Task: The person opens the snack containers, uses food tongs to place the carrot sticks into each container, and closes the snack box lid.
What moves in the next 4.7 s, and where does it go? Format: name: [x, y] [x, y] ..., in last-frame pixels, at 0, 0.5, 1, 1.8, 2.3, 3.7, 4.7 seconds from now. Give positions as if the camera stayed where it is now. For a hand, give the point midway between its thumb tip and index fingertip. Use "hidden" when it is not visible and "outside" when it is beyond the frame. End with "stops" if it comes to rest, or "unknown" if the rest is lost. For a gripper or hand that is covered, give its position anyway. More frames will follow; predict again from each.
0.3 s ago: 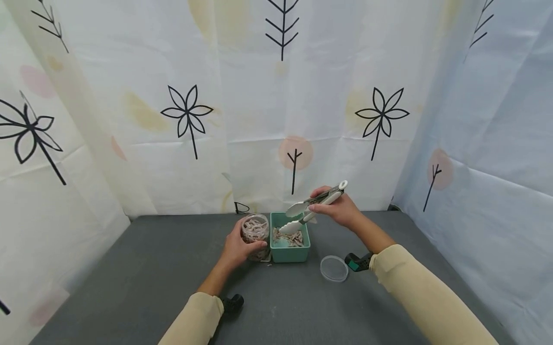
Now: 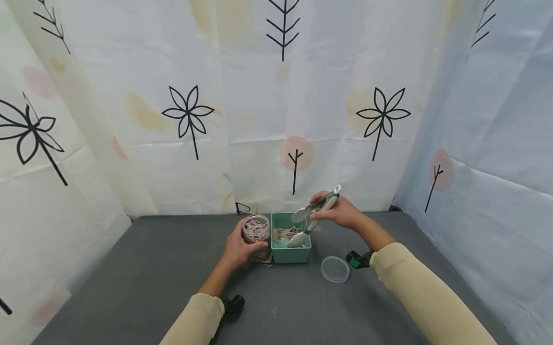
metal food tongs with white tips: [314, 213] [310, 216] [307, 215] [307, 214] [310, 209] [284, 199] [289, 198]
small bunch of pale snack sticks: hidden hidden hidden [290, 233] [284, 224] [254, 222] hidden
right hand: [310, 210] [305, 215] [303, 215] [302, 214] [308, 206] [277, 196] [286, 193]

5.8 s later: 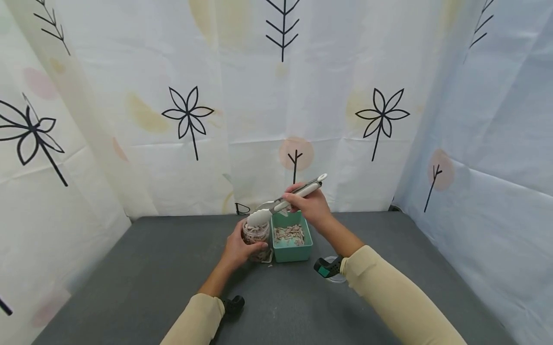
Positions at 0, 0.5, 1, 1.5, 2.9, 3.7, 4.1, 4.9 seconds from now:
metal food tongs with white tips: [285, 200] [285, 203] [288, 199] [290, 199] [314, 199] [345, 208] [352, 216] [357, 229]
right hand: [283, 195] [280, 200] [282, 196] [285, 197] [311, 194] [346, 203] [353, 212] [373, 223]

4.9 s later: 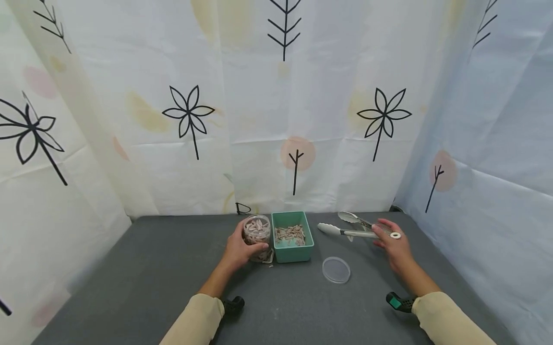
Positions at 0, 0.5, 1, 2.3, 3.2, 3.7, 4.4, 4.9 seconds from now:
metal food tongs with white tips: [359, 229] [360, 240] [366, 245] stops
round clear plastic lid: [336, 269] [336, 269] [336, 269] [336, 269] [336, 270] [335, 264] [317, 240] [291, 224]
right hand: [374, 223] [381, 240] [385, 248] [348, 253] [330, 273] [330, 267] [312, 243] [284, 228]

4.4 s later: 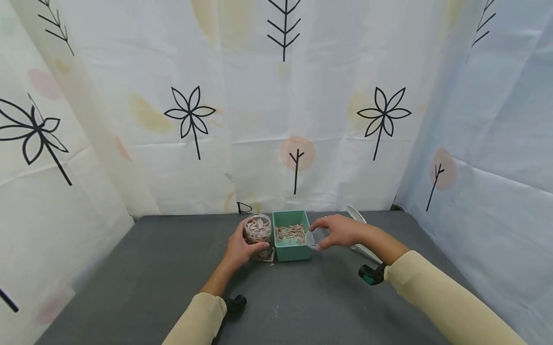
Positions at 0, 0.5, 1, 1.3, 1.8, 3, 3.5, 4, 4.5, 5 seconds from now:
round clear plastic lid: [317, 239] [292, 223] [263, 224] [260, 224] stops
right hand: [312, 241] [285, 227] [263, 225] [255, 225] [251, 230] stops

